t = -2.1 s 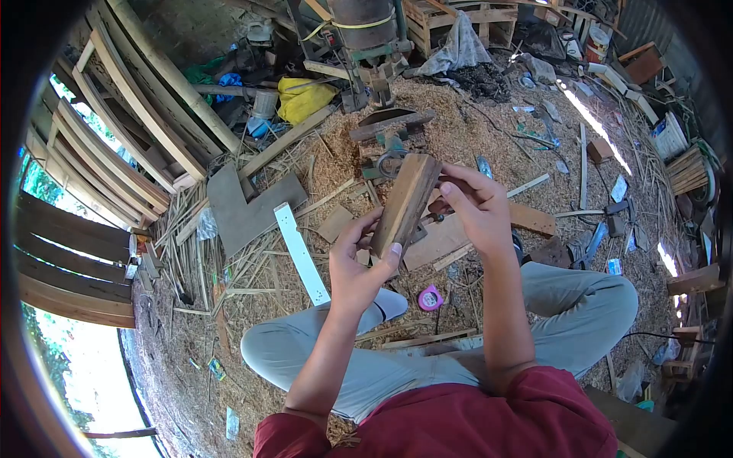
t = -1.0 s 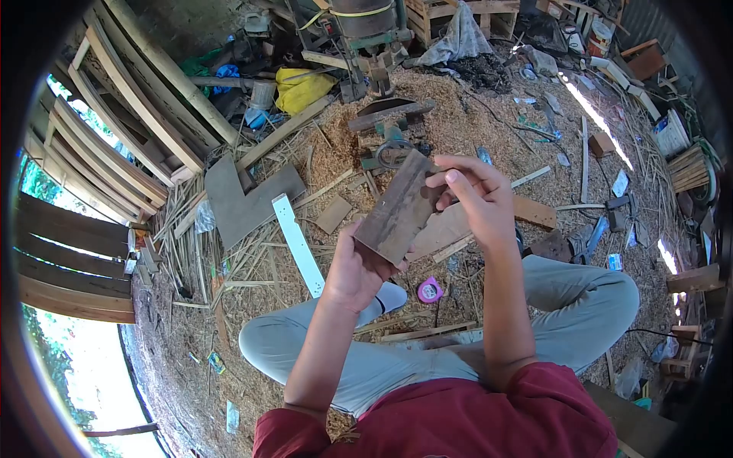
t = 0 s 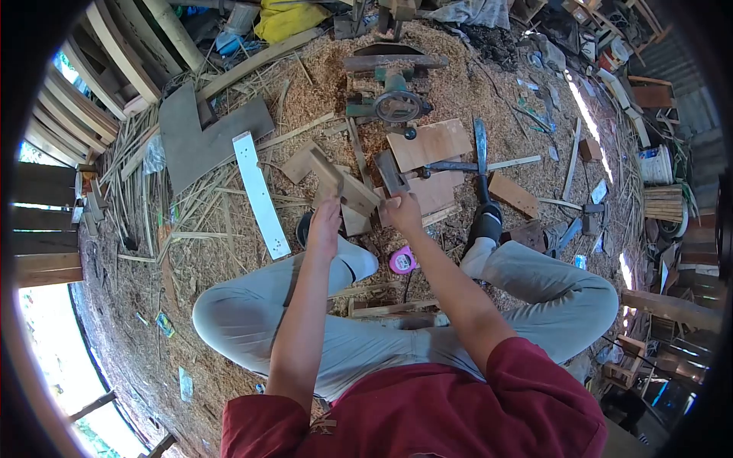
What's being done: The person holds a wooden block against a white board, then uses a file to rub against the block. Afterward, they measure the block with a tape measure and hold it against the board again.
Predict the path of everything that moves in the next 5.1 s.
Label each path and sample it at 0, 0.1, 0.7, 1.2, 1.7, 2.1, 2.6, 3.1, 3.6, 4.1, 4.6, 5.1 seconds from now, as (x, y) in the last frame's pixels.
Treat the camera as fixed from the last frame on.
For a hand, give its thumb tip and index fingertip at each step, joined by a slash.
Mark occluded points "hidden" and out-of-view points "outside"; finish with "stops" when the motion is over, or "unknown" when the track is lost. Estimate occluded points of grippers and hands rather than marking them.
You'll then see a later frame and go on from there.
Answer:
pale rectangular wooden block: (356, 220) (356, 220) (356, 220) (356, 220) (352, 209) (351, 206) (368, 205) (361, 194) (361, 190) (363, 193) (356, 198) (348, 208)
dark brown wooden block: (391, 173) (389, 171) (344, 149) (315, 146) stops
thick tan wooden block: (359, 194) (359, 194) (359, 194) (335, 167) (356, 165) stops
left hand: (326, 201)/(331, 194) (325, 199)/(329, 194) (320, 209)/(326, 209) (311, 210)/(315, 209) (301, 213)/(316, 209) (299, 211)/(312, 209) (349, 213)/(347, 191) (345, 205)/(338, 192) (320, 202)/(330, 189) (327, 202)/(332, 184) (344, 201)/(344, 188) (342, 208)/(340, 197)
right hand: (387, 203)/(396, 195) (387, 197)/(399, 185) (353, 172)/(369, 158) (345, 189)/(360, 166) (348, 225)/(368, 188) (345, 229)/(366, 189) (387, 197)/(383, 199) (394, 199)/(391, 178) (394, 197)/(392, 176) (385, 213)/(381, 187) (377, 220)/(376, 218) (506, 197)/(503, 187)

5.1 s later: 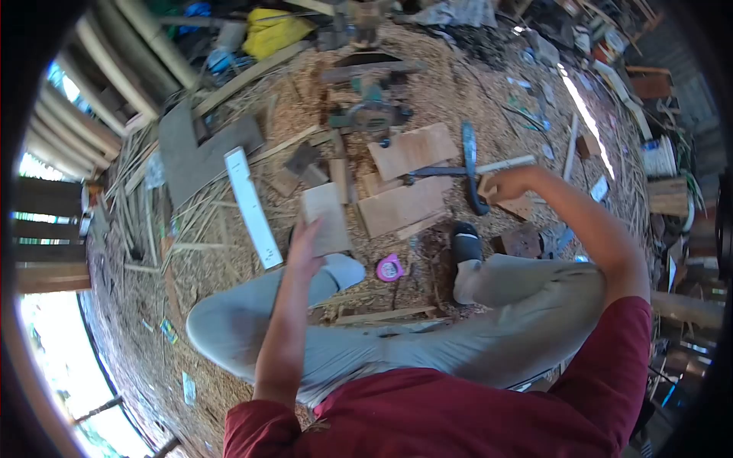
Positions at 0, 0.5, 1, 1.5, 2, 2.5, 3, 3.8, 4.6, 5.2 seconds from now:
pale rectangular wooden block: (325, 219) (403, 204) (486, 182) (536, 236) stops
black-handled machete: (471, 167) (472, 160) (526, 173) (559, 252) (552, 232) (554, 234) (543, 249) (561, 256) (561, 247) (533, 244)
left hand: (317, 219)/(318, 209) (392, 211)/(390, 196) (473, 193)/(473, 181) (518, 235)/(525, 228) stops
right hand: (488, 201)/(486, 191) (470, 201)/(478, 194) (528, 203)/(523, 207) (537, 273)/(535, 276) (538, 260)/(528, 264) (541, 260)/(530, 263) (539, 261)/(529, 266) (544, 278)/(531, 280) (547, 275)/(532, 279) (526, 274)/(513, 285)

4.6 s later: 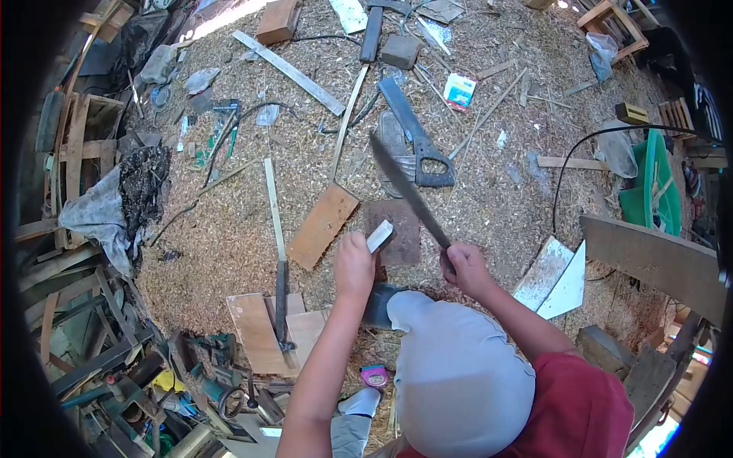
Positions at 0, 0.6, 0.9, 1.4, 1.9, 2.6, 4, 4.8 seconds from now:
black-handled machete: (410, 194) (392, 224) (398, 207) (400, 188) (396, 185) (397, 230) (397, 218) (405, 220)
left hand: (374, 250)/(360, 245) (373, 247)/(360, 241) (370, 248)/(361, 242) (367, 251)/(360, 243) (371, 249)/(359, 242) (366, 248)/(364, 241) (360, 253)/(352, 244) (355, 250)/(353, 245)
right hand: (445, 249)/(441, 268) (432, 255)/(442, 268) (435, 247)/(440, 261) (433, 246)/(433, 258) (429, 241)/(432, 253) (426, 253)/(431, 261) (427, 253)/(431, 259) (435, 261)/(434, 266)

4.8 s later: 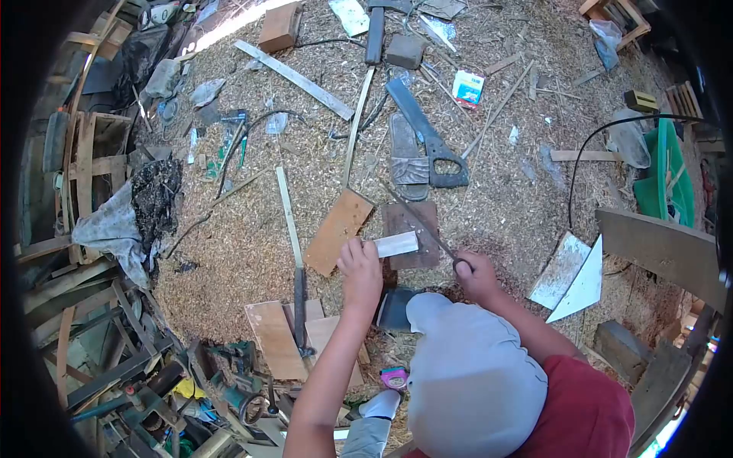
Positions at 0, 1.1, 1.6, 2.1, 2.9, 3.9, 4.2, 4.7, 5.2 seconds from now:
pale rectangular wooden block: (395, 245) (393, 240) (394, 237) (394, 236) (362, 248) outside outside outside outside
black-handled machete: (420, 223) (416, 224) (415, 219) (433, 220) (405, 216) (312, 265) stops
left hand: (371, 255)/(369, 250) (377, 254)/(370, 250) (382, 252)/(371, 252) (382, 255)/(370, 255) (357, 256)/(350, 253) outside outside outside outside
right hand: (452, 263)/(451, 268) (447, 257)/(454, 272) (450, 256)/(454, 269) (458, 265)/(458, 282) (431, 261)/(435, 260) outside unknown

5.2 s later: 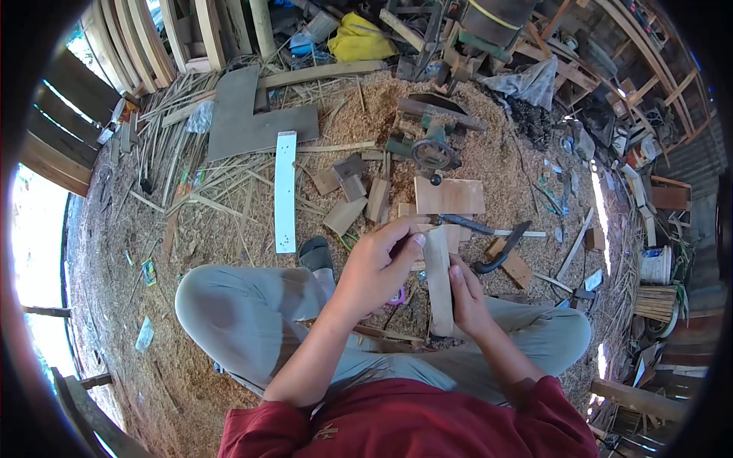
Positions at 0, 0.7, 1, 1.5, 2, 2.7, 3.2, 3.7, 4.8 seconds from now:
pale rectangular wooden block: (439, 279) (407, 261) (353, 260) (351, 243) (352, 242) (401, 243) (432, 241) (524, 253) (426, 236)
long white board with holes: (285, 192) (285, 192) (283, 191) (286, 186) (298, 174) (311, 178) (329, 185) (281, 67) (346, 89)
left hand: (421, 238)/(416, 245) (334, 226)/(331, 228) (293, 242)/(290, 243) (292, 228)/(274, 228) (301, 218)/(283, 215) (305, 173)/(324, 185) (323, 181)/(329, 181) (297, 96)/(295, 61) (328, 107)/(342, 86)
right hand: (452, 266)/(435, 255) (417, 256)/(410, 261) (364, 262)/(364, 262) (360, 245)/(364, 247) (361, 243)/(364, 244) (417, 243)/(416, 247) (451, 243)/(449, 240) (556, 263)/(578, 203) (452, 235)/(449, 209)

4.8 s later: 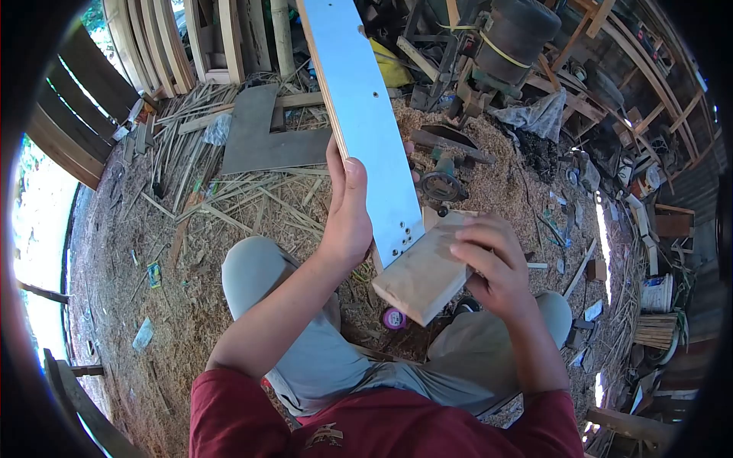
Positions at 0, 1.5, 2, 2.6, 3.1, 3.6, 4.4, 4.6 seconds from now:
pale rectangular wooden block: (431, 269) (461, 215) (464, 269) (466, 273) (466, 277) (395, 226) (359, 234) (354, 236)
long white board with holes: (364, 124) (365, 156) (385, 257) (401, 249) (426, 257) (431, 282) (380, 292) (380, 292)
left hand: (351, 150)/(363, 126) (358, 173)/(363, 160) (367, 259)/(367, 265) (387, 257)/(384, 259) (426, 256)/(425, 259) (390, 222)/(386, 224) (359, 252)/(351, 222) (347, 251)/(346, 224)
right hand: (454, 269)/(453, 246) (478, 230)/(484, 213) (474, 278)/(468, 275) (477, 282)/(473, 275) (475, 293)/(477, 279) (418, 295)/(415, 293) (387, 324)/(385, 308) (388, 324)/(385, 311)

